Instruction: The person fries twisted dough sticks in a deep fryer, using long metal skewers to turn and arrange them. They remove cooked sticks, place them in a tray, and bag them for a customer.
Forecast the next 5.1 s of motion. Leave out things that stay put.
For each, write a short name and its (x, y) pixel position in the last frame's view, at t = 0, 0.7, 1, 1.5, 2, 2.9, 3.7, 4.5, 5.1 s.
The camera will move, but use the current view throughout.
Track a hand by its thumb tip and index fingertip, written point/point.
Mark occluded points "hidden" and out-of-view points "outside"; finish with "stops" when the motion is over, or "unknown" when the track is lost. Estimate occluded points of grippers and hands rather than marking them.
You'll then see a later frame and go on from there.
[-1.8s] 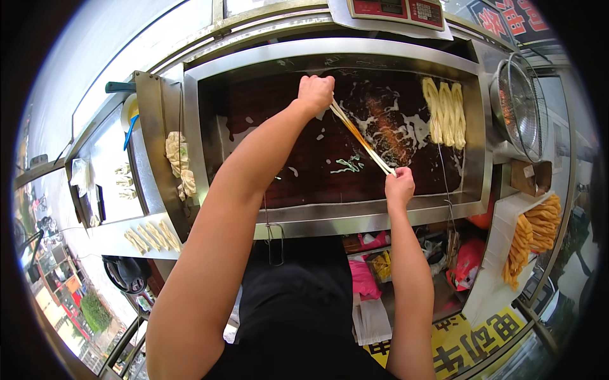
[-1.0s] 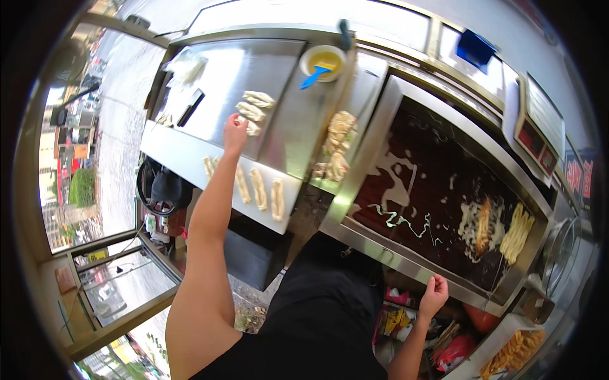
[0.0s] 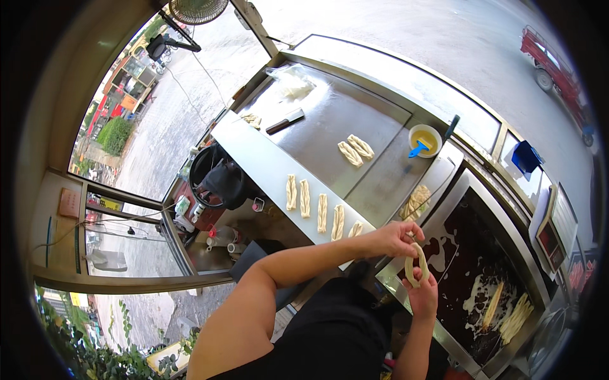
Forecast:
metal skewer with loop handle: (437, 285) (437, 285) (437, 285) (437, 285) (427, 281) (460, 325) (469, 337) (465, 337) (453, 325)
twisted dough stick: (493, 304) (493, 304) (493, 304) (493, 304) (493, 304) (493, 304) (493, 304) (510, 310) (516, 320)
twisted dough stick: (416, 265) (481, 305) (477, 297) (470, 290) (470, 290) (470, 290) (470, 290) (470, 290) (491, 317)
twisted dough stick: (514, 313) (514, 313) (514, 313) (514, 313) (514, 313) (514, 313) (517, 319) (521, 327) (521, 327)
left hand: (414, 254)/(420, 241) (484, 246)/(482, 243) (486, 257)/(486, 254) (480, 257)/(481, 253) (408, 305)/(402, 310) (439, 349)/(436, 350) (454, 356)/(455, 359) (450, 357)/(447, 353) (436, 351)/(434, 350)
right hand: (420, 277)/(419, 265) (473, 360)/(479, 357) (468, 333)/(470, 333) (457, 322)/(458, 322) (398, 317)/(391, 319) (466, 375)/(472, 373) outside/(467, 379) stops

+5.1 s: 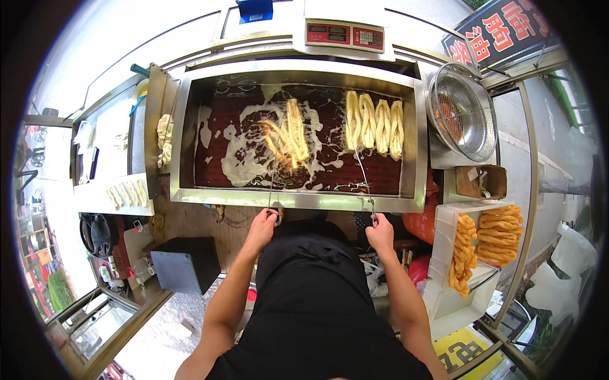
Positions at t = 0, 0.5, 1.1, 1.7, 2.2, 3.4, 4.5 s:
metal skewer with loop handle: (272, 180) (278, 183) (290, 179) (303, 171) (261, 178) (291, 174) (295, 162)
long metal skewer with dark handle: (365, 179) (369, 181) (369, 181) (362, 175) (355, 179) (358, 177) (352, 180)
twisted dough stick: (297, 130) (302, 126) (314, 120) (328, 116) (338, 119) stops
twisted dough stick: (278, 142) (289, 138) (289, 138) (289, 138) (289, 138) (309, 121) (325, 119)
left hand: (274, 215)/(277, 216) (273, 214)/(284, 213) (284, 216)/(279, 211) (294, 213)/(292, 211) (264, 220)/(265, 220) (282, 215)/(279, 210) (287, 197)/(285, 197)
right hand: (373, 227)/(374, 217) (375, 229)/(377, 220) (376, 229)/(378, 220) (372, 228)/(373, 218) (367, 228)/(368, 218) (370, 228)/(372, 218) (365, 237)/(366, 227)

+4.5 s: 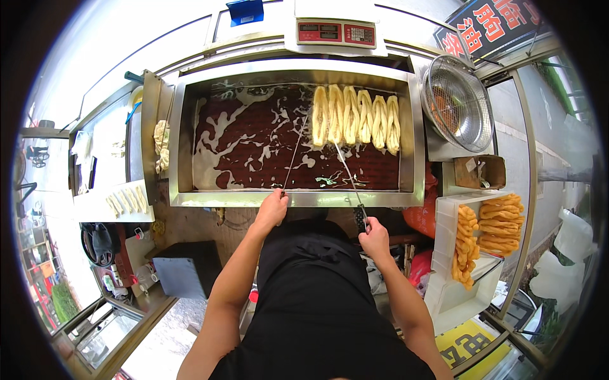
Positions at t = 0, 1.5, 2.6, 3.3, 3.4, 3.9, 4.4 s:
metal skewer with loop handle: (292, 161) (299, 154) (359, 162) (351, 163) stops
long metal skewer with dark handle: (350, 177) (335, 173) (330, 169) stops
left hand: (286, 197)/(284, 196) (293, 196)/(294, 196) (345, 189)/(342, 192) (338, 193)/(337, 196) (333, 194)/(330, 194) (335, 193)/(330, 193) (334, 188)/(342, 194)
right hand: (366, 233)/(367, 223) (344, 221)/(346, 210) stops

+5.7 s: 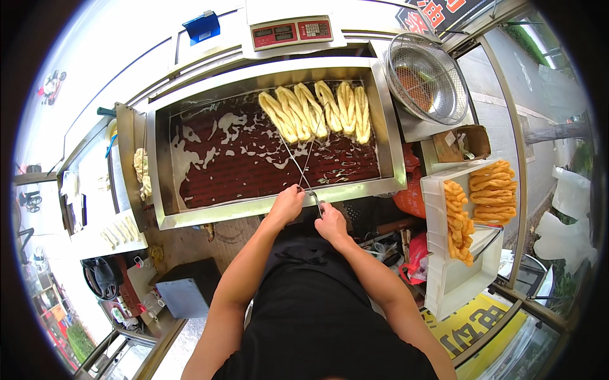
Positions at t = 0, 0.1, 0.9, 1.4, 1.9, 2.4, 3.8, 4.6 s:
metal skewer with loop handle: (308, 158) (309, 158) (309, 158) (301, 163) (248, 160) (263, 156) (187, 187) (187, 189)
left hand: (302, 193)/(302, 193) (304, 192)/(304, 194) (305, 191)/(303, 196) (298, 185)/(308, 188) (258, 196)/(262, 197) (266, 191)/(267, 193) (198, 224)/(201, 233) (100, 191)/(99, 189)
right hand: (322, 219)/(322, 207) (322, 219)/(322, 208) (322, 219)/(322, 207) (321, 218)/(321, 208) (325, 219)/(323, 207) (322, 214)/(322, 203) (303, 202)/(308, 193) (209, 241)/(210, 236)

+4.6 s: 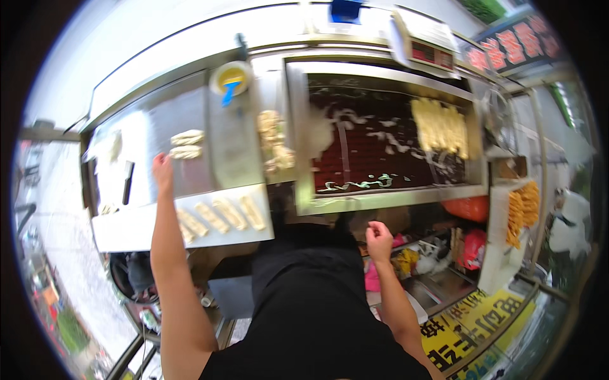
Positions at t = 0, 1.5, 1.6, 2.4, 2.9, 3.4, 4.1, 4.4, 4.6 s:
twisted dough stick: (186, 152) (295, 195) (298, 195) (400, 136) (396, 137) hidden hidden hidden hidden
twisted dough stick: (187, 138) (187, 138) (187, 138) (187, 138) (187, 138) (187, 138) (192, 150) (247, 181) (282, 197)
left hand: (168, 155)/(164, 153) (264, 190)/(261, 180) (263, 187)/(260, 178) (357, 87)/(351, 87) (377, 102)/(376, 103) (342, 128)/(343, 124) (195, 149)/(189, 151) (233, 173)/(231, 165) (269, 200)/(265, 188)
right hand: (371, 228)/(372, 223) (320, 200)/(326, 188) (329, 203)/(336, 192) (434, 195)/(438, 188) (412, 168)/(414, 168) (410, 190)/(411, 188) (305, 193)/(307, 184) (267, 185)/(264, 174) (303, 201)/(301, 192)

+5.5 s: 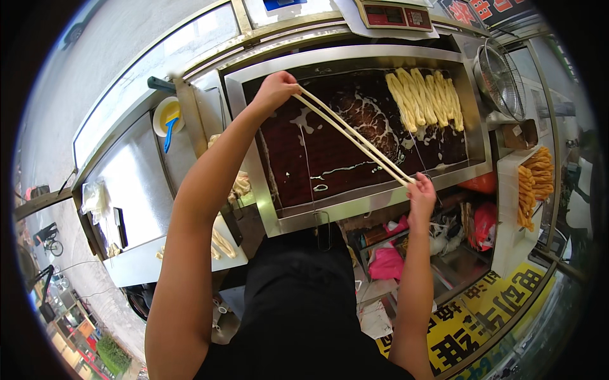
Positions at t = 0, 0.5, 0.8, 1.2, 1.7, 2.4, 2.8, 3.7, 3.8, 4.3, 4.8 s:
metal skewer with loop handle: (310, 185) (310, 185) (310, 185) (310, 185) (310, 185) (310, 185) (310, 185) (310, 185) (310, 185) (296, 185) (300, 199)
twisted dough stick: (223, 243) (223, 243) (223, 243) (222, 240) (223, 254) (284, 218) (334, 150) hidden hidden hidden hidden
left hand: (299, 90)/(296, 89) (319, 96)/(319, 96) (307, 127)/(308, 119) (212, 229)/(210, 223) (216, 255)/(212, 251) (222, 206)/(221, 199) (273, 103)/(268, 98) (310, 111)/(309, 102) (300, 126)/(298, 118) (302, 212)/(309, 211) (309, 230)/(314, 229)
right hand: (411, 185)/(417, 176) (375, 164)/(377, 164) (391, 174)/(392, 171) (316, 230)/(318, 226) (240, 258)/(234, 247) (351, 224)/(360, 211) (399, 197)/(406, 186) (345, 208)/(347, 210) (337, 229)/(340, 230) (315, 235)/(310, 237) (409, 209)/(416, 202)

